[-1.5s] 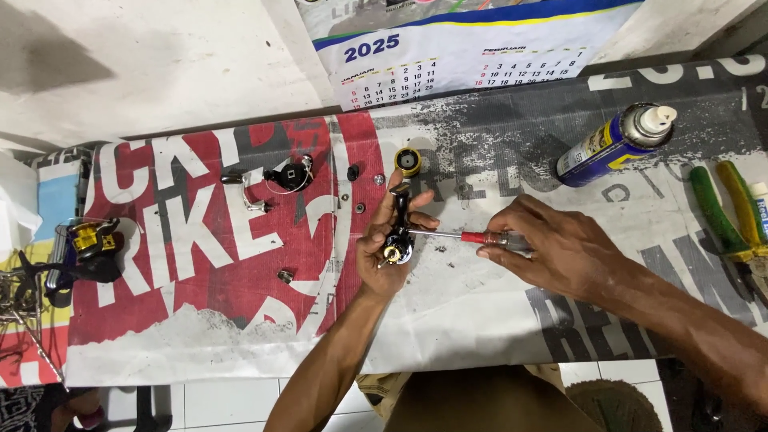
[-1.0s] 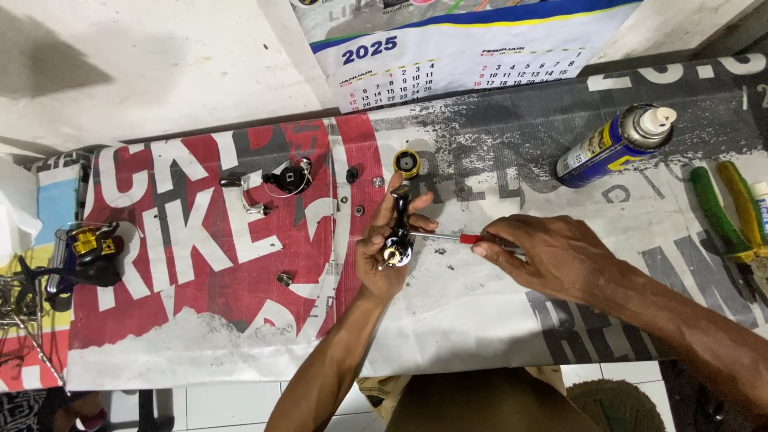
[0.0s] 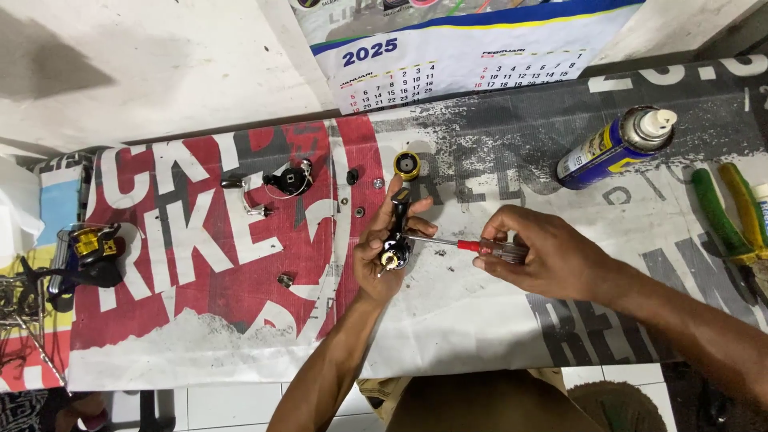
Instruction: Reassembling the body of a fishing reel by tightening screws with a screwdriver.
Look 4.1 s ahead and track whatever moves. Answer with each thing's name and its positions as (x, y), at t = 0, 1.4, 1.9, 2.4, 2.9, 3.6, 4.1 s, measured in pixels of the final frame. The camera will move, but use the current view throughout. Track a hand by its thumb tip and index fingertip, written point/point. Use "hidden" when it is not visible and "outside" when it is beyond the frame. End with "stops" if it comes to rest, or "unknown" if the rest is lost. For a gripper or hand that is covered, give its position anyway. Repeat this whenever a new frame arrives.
black fishing reel body: (396, 242) (397, 244) (399, 246) (398, 244) (398, 246) (388, 233) (373, 224)
red-handled screwdriver: (467, 245) (467, 248) (469, 249) (466, 246) (468, 251) (471, 233) (450, 277)
left hand: (380, 246)/(396, 180) (383, 249)/(399, 184) (384, 249)/(402, 185) (386, 246)/(401, 186) (387, 247)/(401, 185) (361, 233)/(383, 171) (335, 219)/(368, 179)
right hand: (486, 262)/(488, 240) (489, 253)/(486, 266) (487, 260)/(468, 253) (490, 255)/(463, 247) (480, 258)/(458, 242) (482, 259)/(470, 223) (465, 273)/(451, 265)

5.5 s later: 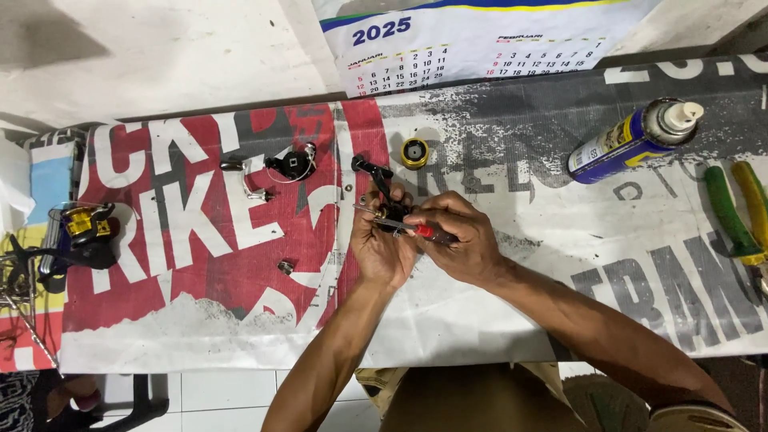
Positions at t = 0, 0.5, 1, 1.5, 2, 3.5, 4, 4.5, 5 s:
red-handled screwdriver: (419, 229) (420, 231) (414, 222) (469, 239) (466, 240) (467, 240) (465, 239) stops
left hand: (375, 204)/(382, 197) (380, 205)/(391, 196) (379, 207)/(386, 172) (383, 203)/(393, 169) (382, 207)/(393, 167) (394, 217)/(386, 165) stops
right hand: (412, 228)/(407, 218) (419, 228)/(412, 218) (425, 243)/(425, 209) (488, 254)/(481, 229) (491, 243)/(473, 234) (480, 250)/(484, 228) (488, 254)/(486, 232) (485, 249)/(481, 234) (491, 251)/(472, 248)

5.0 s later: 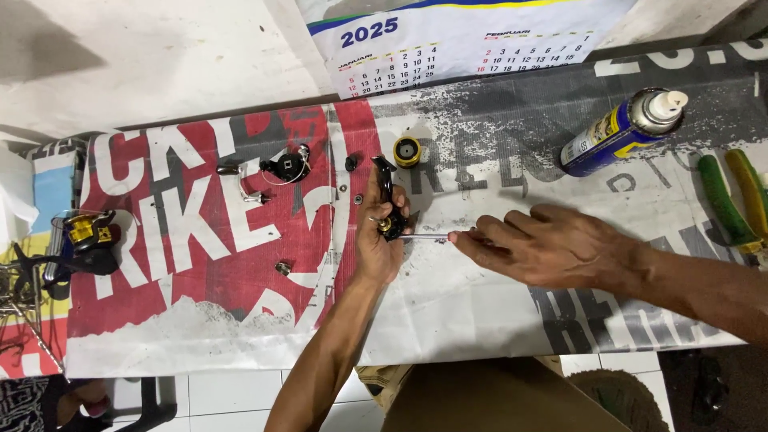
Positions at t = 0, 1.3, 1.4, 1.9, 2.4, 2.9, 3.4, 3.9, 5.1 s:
black fishing reel body: (390, 216) (396, 220) (398, 221) (395, 221) (396, 222) (400, 224) (398, 222) (400, 225) (368, 207)
red-handled screwdriver: (454, 236) (459, 239) (459, 244) (457, 243) (460, 252) (457, 252) (453, 246) (454, 249) (460, 227)
left hand: (389, 210)/(377, 164) (399, 214)/(377, 159) (400, 216)/(379, 161) (397, 215)/(377, 163) (397, 216)/(378, 160) (402, 219)/(383, 162) (401, 216)/(382, 162) (402, 219)/(381, 164) (343, 201)/(364, 166)
right hand: (483, 243)/(464, 241) (485, 236)/(479, 237) (482, 245)/(474, 239) (483, 241)/(477, 242) (475, 273)/(452, 248) (465, 259)/(448, 258) (483, 250)/(464, 244) (476, 258)/(449, 247) (468, 235)/(467, 238)

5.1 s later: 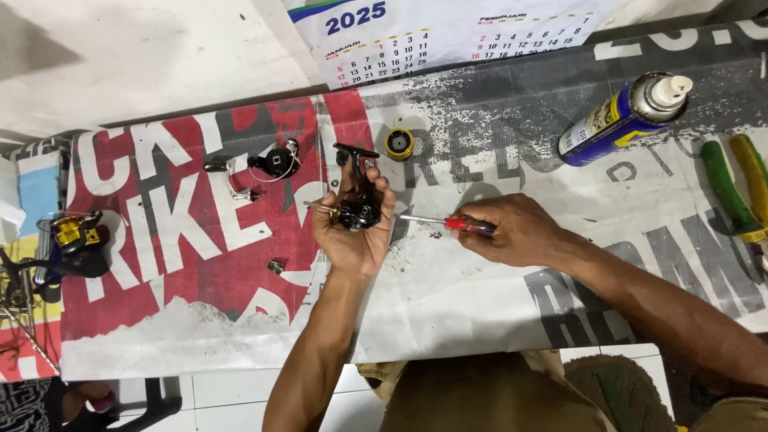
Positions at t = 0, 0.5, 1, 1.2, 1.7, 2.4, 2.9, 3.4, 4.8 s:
black fishing reel body: (358, 204) (353, 203) (347, 203) (349, 205) (359, 207) (355, 212) (144, 312) (203, 318) (198, 323)
red-handled screwdriver: (452, 223) (448, 237) (456, 221) (450, 229) (448, 234) (457, 224) (444, 223) (313, 264) (263, 239)
left hand: (331, 199)/(352, 162) (323, 190)/(355, 155) (290, 200)/(349, 155) (302, 197)/(354, 155) (312, 199)/(362, 160) (317, 203)/(352, 159) (74, 351)/(103, 254) (151, 354)/(169, 275) (150, 356)/(172, 283)
right hand: (460, 231)/(459, 234) (455, 240)/(443, 230) (452, 227)/(439, 216) (454, 234)/(440, 222) (452, 242)/(441, 235) (443, 235)/(435, 219) (435, 235)/(418, 219) (325, 257)/(287, 243) (282, 242)/(271, 233)

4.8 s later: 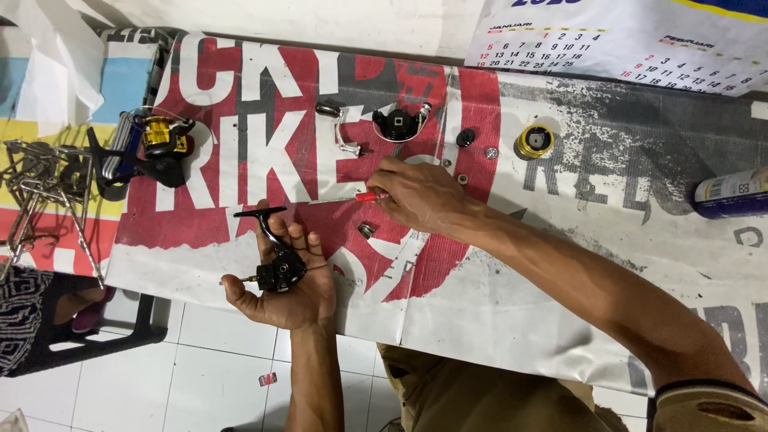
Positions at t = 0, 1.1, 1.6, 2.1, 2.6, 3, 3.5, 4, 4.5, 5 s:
black fishing reel body: (281, 263) (280, 263) (280, 263) (281, 261) (310, 217) (321, 176) (315, 182) (315, 184) (313, 183) (285, 182)
red-handled screwdriver: (364, 197) (381, 190) (404, 169) (539, 157) (570, 214) (557, 227) (551, 234) (562, 227) (560, 229) (434, 195)
left hand: (233, 283)/(262, 214) (233, 283)/(261, 213) (234, 282)/(260, 214) (235, 279)/(263, 208) (264, 227)/(298, 166) (276, 179)/(310, 131) (267, 186)/(305, 140) (265, 190)/(306, 138) (261, 190)/(302, 135) (232, 193)/(268, 129)
right hand: (383, 205)/(372, 193) (405, 206)/(403, 200) (416, 188)/(401, 176) (536, 185)/(534, 177) (571, 237)/(567, 229) (559, 248)/(560, 238) (549, 254)/(549, 233) (562, 243)/(555, 237) (561, 240)/(557, 237) (440, 210)/(462, 211)

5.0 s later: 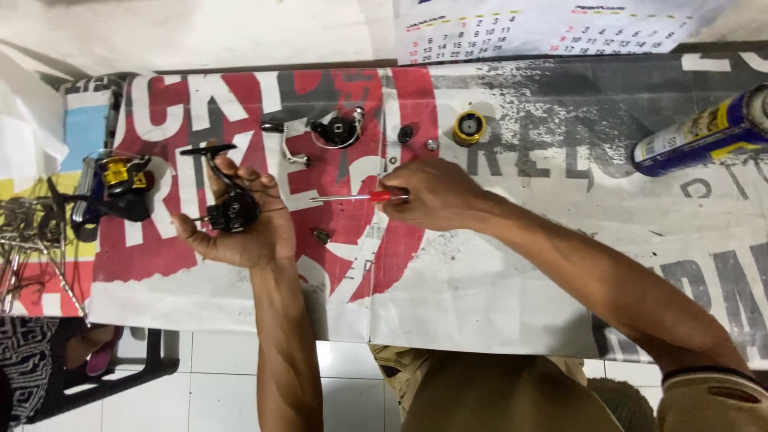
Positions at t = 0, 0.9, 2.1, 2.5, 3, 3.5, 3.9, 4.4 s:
black fishing reel body: (234, 204) (241, 206) (265, 201) (301, 178) (300, 165) (293, 168) (306, 173) (260, 171)
red-handled screwdriver: (377, 196) (330, 205) (355, 170) (384, 150) (387, 151) (376, 167) (372, 145) (396, 133)
left hand: (181, 221)/(210, 156) (186, 221)/(219, 156) (213, 207)/(242, 144) (242, 182)/(281, 108) (251, 169)/(281, 108) (241, 174)/(269, 112) (254, 180)/(272, 114) (210, 187)/(223, 122)
right hand: (385, 209)/(406, 207) (344, 213)/(345, 209) (344, 198)/(349, 204) (357, 191)/(356, 186) (367, 192)/(362, 186) (353, 207)/(351, 195) (345, 189)/(343, 176) (367, 176)/(364, 162)

